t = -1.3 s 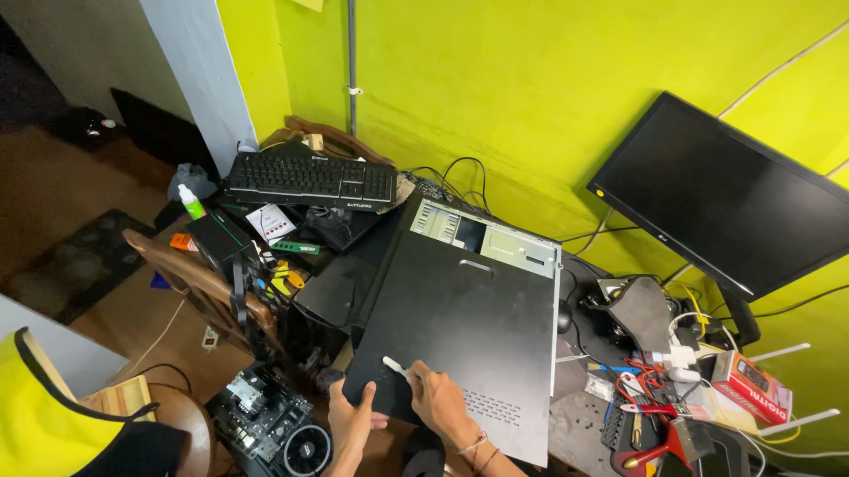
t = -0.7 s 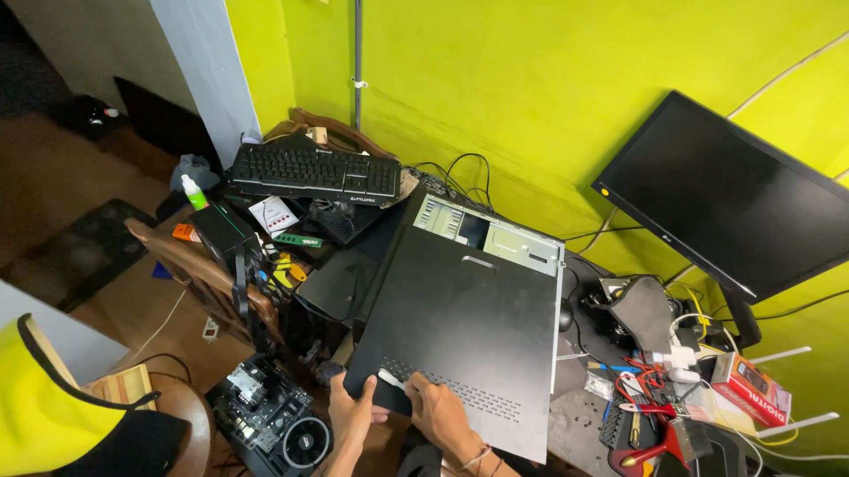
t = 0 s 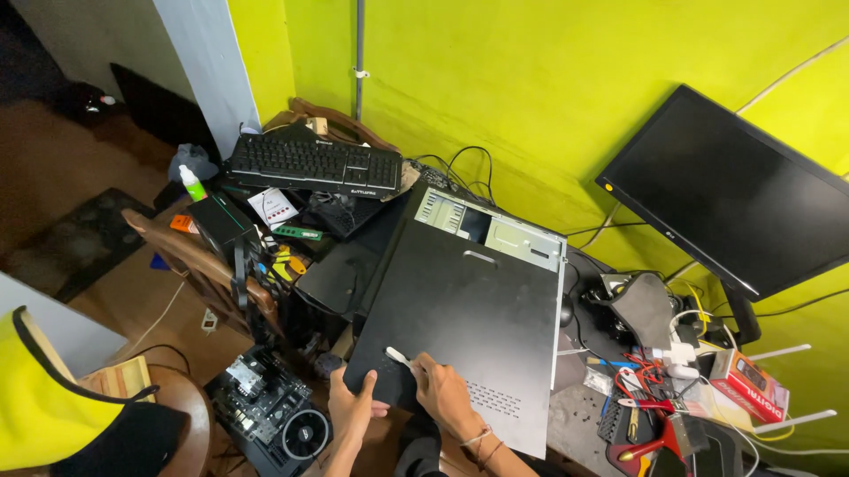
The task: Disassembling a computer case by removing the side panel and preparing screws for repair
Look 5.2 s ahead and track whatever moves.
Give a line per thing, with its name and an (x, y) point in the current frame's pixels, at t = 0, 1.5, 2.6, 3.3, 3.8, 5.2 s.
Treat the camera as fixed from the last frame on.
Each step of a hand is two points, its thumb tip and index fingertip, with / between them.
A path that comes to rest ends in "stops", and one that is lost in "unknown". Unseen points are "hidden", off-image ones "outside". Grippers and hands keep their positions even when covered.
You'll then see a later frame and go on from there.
white toothbrush: (403, 360) (439, 386) (544, 420) (549, 438) (538, 426) (413, 370)
left hand: (372, 370)/(356, 369) (445, 404)/(442, 349) (510, 437)/(501, 357) (489, 411)/(479, 343) (469, 377)/(459, 335) (381, 369)/(362, 338)
right hand: (418, 368)/(418, 372) (444, 392)/(447, 397) (554, 434)/(550, 435) (558, 454)/(554, 456) (545, 442)/(544, 447) (423, 381)/(423, 380)

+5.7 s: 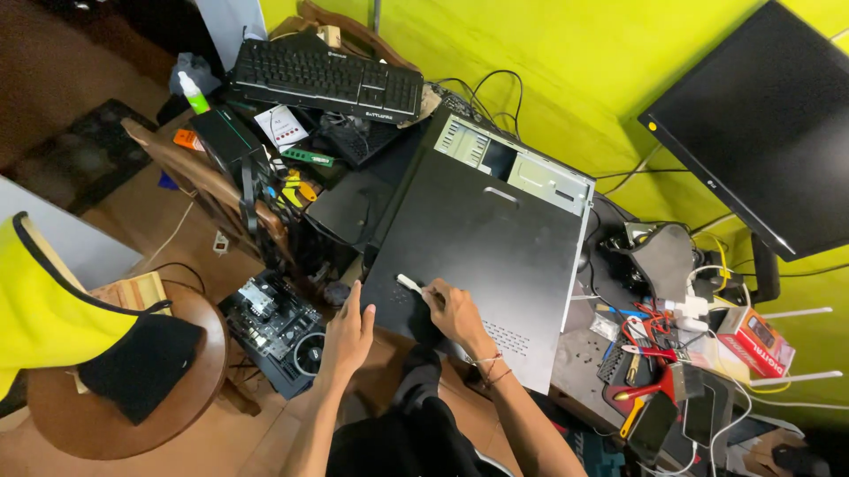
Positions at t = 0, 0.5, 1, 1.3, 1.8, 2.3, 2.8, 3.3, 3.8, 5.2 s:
white toothbrush: (415, 288) (419, 293) (451, 300) (464, 318) (503, 337) (533, 360) (550, 378) (483, 353) (532, 368) (539, 361)
left hand: (372, 308)/(359, 282) (409, 331)/(387, 276) (442, 337)/(417, 279) (458, 343)/(439, 286) (493, 363)/(484, 302) (522, 381)/(517, 317) (518, 356)/(513, 350) (490, 327)/(491, 308) (514, 353)/(519, 320) (519, 358)/(524, 325)
right hand: (426, 297)/(427, 297) (429, 301)/(429, 303) (459, 312)/(457, 312) (474, 328)/(471, 328) (511, 349)/(508, 350) (539, 373)/(535, 374) (553, 389)/(550, 395) (487, 361)/(490, 364) (536, 380)/(535, 388) (543, 373)/(542, 383)

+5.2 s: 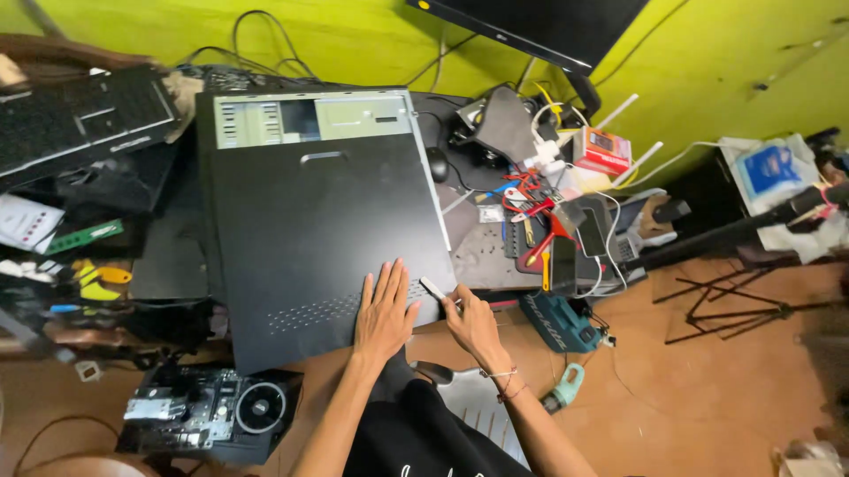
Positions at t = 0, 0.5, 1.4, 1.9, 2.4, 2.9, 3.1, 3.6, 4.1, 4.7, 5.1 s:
white toothbrush: (438, 293) (379, 319) (380, 317) (429, 304) (304, 328) (344, 315) (400, 303) (428, 298) (306, 319) (356, 298) (442, 296)
left hand: (420, 302)/(407, 270) (370, 321)/(347, 290) (374, 314)/(353, 285) (426, 306)/(414, 276) (298, 333)/(267, 311) (339, 314)/(315, 290) (401, 302)/(384, 275) (423, 293)/(413, 266) (297, 322)/(272, 299) (351, 296)/(331, 271) (439, 293)/(433, 264)
right hand: (446, 301)/(451, 308) (388, 329)/(396, 329) (386, 325)/(393, 324) (437, 313)/(442, 318) (313, 336)/(322, 334) (348, 323)/(357, 321) (406, 312)/(412, 314) (426, 303)/(433, 309) (311, 328)/(321, 327) (357, 305)/(365, 306) (441, 300)/(447, 309)

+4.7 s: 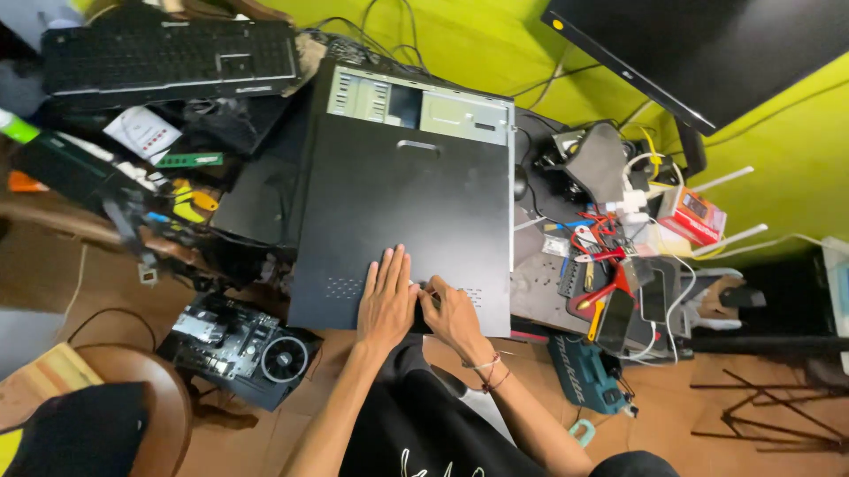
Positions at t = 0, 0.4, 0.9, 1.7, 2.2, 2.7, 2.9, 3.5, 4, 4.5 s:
white toothbrush: (419, 289) (500, 313) (382, 298) (463, 302) (535, 258) (535, 234) (535, 221) (533, 230) stops
black computer case side panel: (407, 220) (407, 220) (407, 220) (407, 220) (407, 220) (407, 220) (407, 220) (409, 221) (410, 231) (439, 196)
left hand: (418, 286)/(407, 257) (500, 309)/(502, 280) (383, 300)/(365, 267) (463, 299)/(452, 265) (511, 258)/(504, 223) (540, 244)/(542, 234) (543, 242)/(540, 233) (411, 219)/(395, 188) (348, 231)/(298, 223) (351, 164)/(324, 151)
right hand: (420, 296)/(426, 299) (499, 317)/(501, 327) (389, 308)/(397, 310) (459, 310)/(464, 317) (537, 275)/(535, 270) (527, 252)/(530, 253) (534, 246)/(532, 249) (517, 232)/(518, 225) (502, 238)/(508, 241) (524, 234)/(523, 224)

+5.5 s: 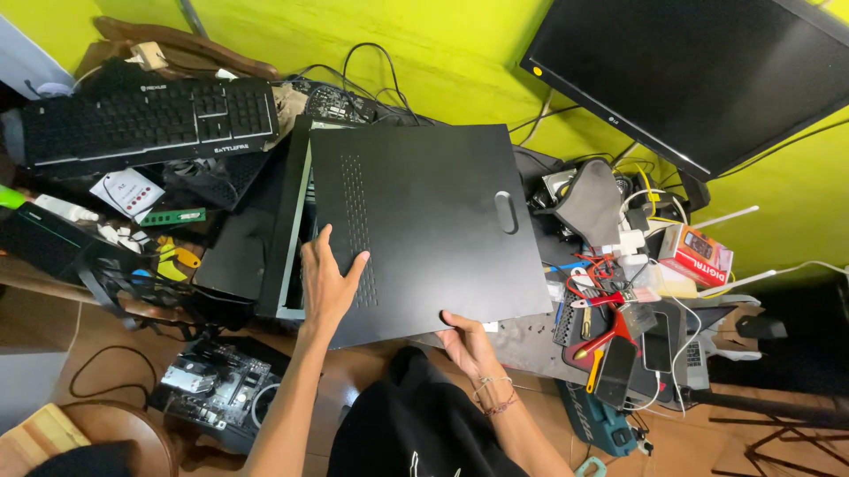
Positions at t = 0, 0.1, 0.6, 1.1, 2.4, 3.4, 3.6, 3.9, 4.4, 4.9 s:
black computer case side panel: (424, 228) (422, 225) (414, 225) (413, 223) (405, 226) stops
left hand: (363, 253)/(327, 225) (358, 246)/(322, 219) (351, 237)/(323, 211) (355, 233)/(329, 206) (328, 244)/(290, 249) (337, 212)/(308, 191) (339, 209)/(307, 189) (333, 208)/(303, 188) (333, 206)/(306, 186) (343, 205)/(302, 178)
right hand: (442, 320)/(439, 308) (441, 318)/(438, 309) (434, 319)/(411, 326) (463, 307)/(448, 311) (485, 271)/(500, 244) (485, 205)/(506, 185) (486, 208)/(505, 186) (483, 201)/(500, 179) (480, 196)/(497, 173) (475, 198)/(499, 178)

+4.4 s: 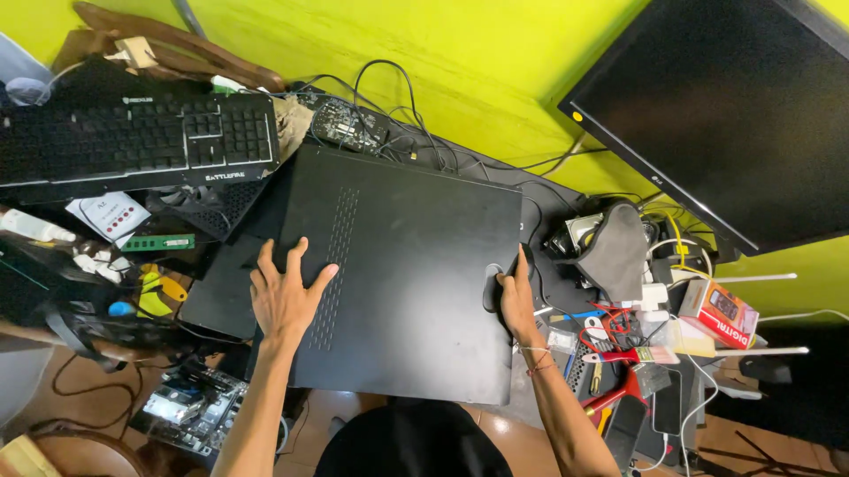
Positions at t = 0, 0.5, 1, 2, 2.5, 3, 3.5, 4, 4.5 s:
black computer case side panel: (407, 272) (407, 272) (396, 269) (393, 261) stops
left hand: (331, 270)/(302, 244) (343, 274)/(298, 240) (371, 289)/(340, 261) (298, 370)/(270, 343) (459, 382)/(438, 344) (500, 389)/(486, 354) (521, 439)/(516, 422) (533, 401)/(536, 396) (518, 390)/(529, 388)
right hand: (498, 271)/(518, 238) (492, 272)/(520, 245) (486, 277)/(502, 244) (434, 413)/(444, 372) (484, 388)/(485, 363) (504, 405)/(490, 372) (588, 419)/(568, 403) (584, 420)/(567, 417) (592, 422)/(575, 420)

